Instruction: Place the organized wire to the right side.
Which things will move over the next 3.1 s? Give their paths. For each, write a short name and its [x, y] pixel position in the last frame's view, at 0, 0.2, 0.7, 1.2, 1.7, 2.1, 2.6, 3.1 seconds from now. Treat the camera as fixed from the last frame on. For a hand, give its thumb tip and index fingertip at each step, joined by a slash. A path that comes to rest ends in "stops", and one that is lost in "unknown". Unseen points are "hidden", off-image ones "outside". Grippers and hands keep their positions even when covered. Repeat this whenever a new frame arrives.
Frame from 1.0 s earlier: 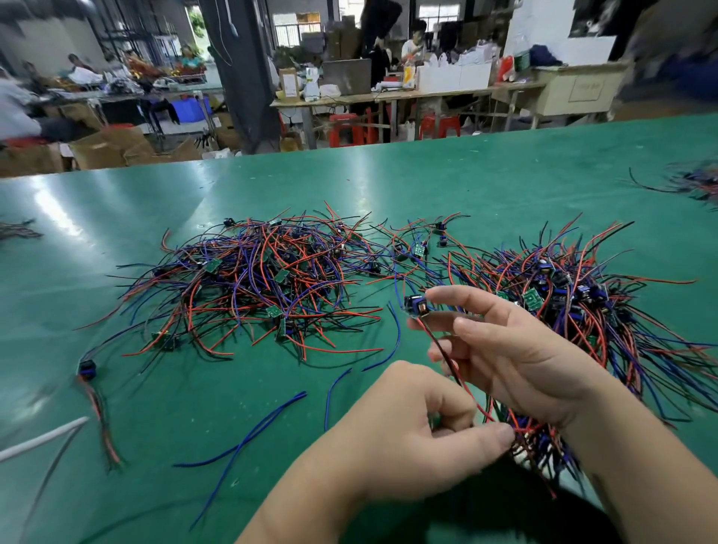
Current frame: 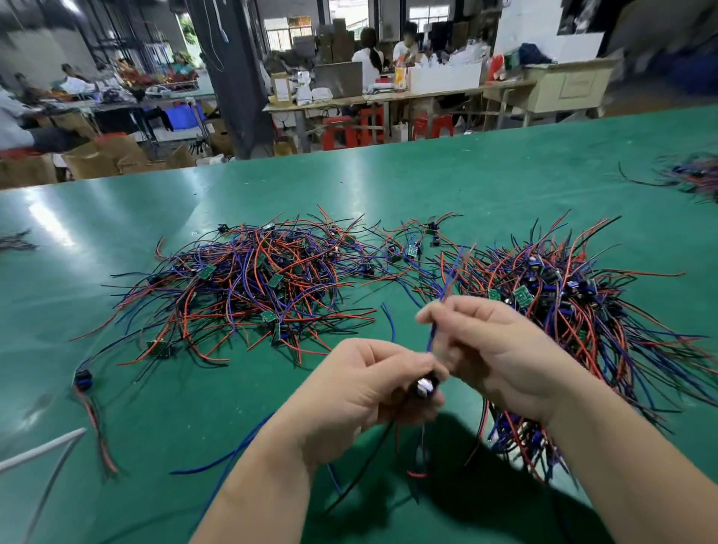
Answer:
small black module with red, black and blue wires: [424, 387] [449, 442] [362, 286] [410, 307] [433, 358] [438, 399] [419, 448] [381, 359]
left hand: [446, 363]/[452, 383] [466, 413]/[478, 428] [350, 298]/[350, 279] [429, 331]/[399, 320] [441, 344]/[443, 332] [460, 396]/[440, 387] [441, 451]/[423, 435] [394, 335]/[382, 345]
right hand: [432, 310]/[418, 322] [502, 260]/[493, 267] [405, 377]/[385, 332] [449, 288]/[424, 284] [435, 305]/[417, 314] [436, 313]/[430, 318] [476, 276]/[472, 284] [406, 330]/[405, 296]

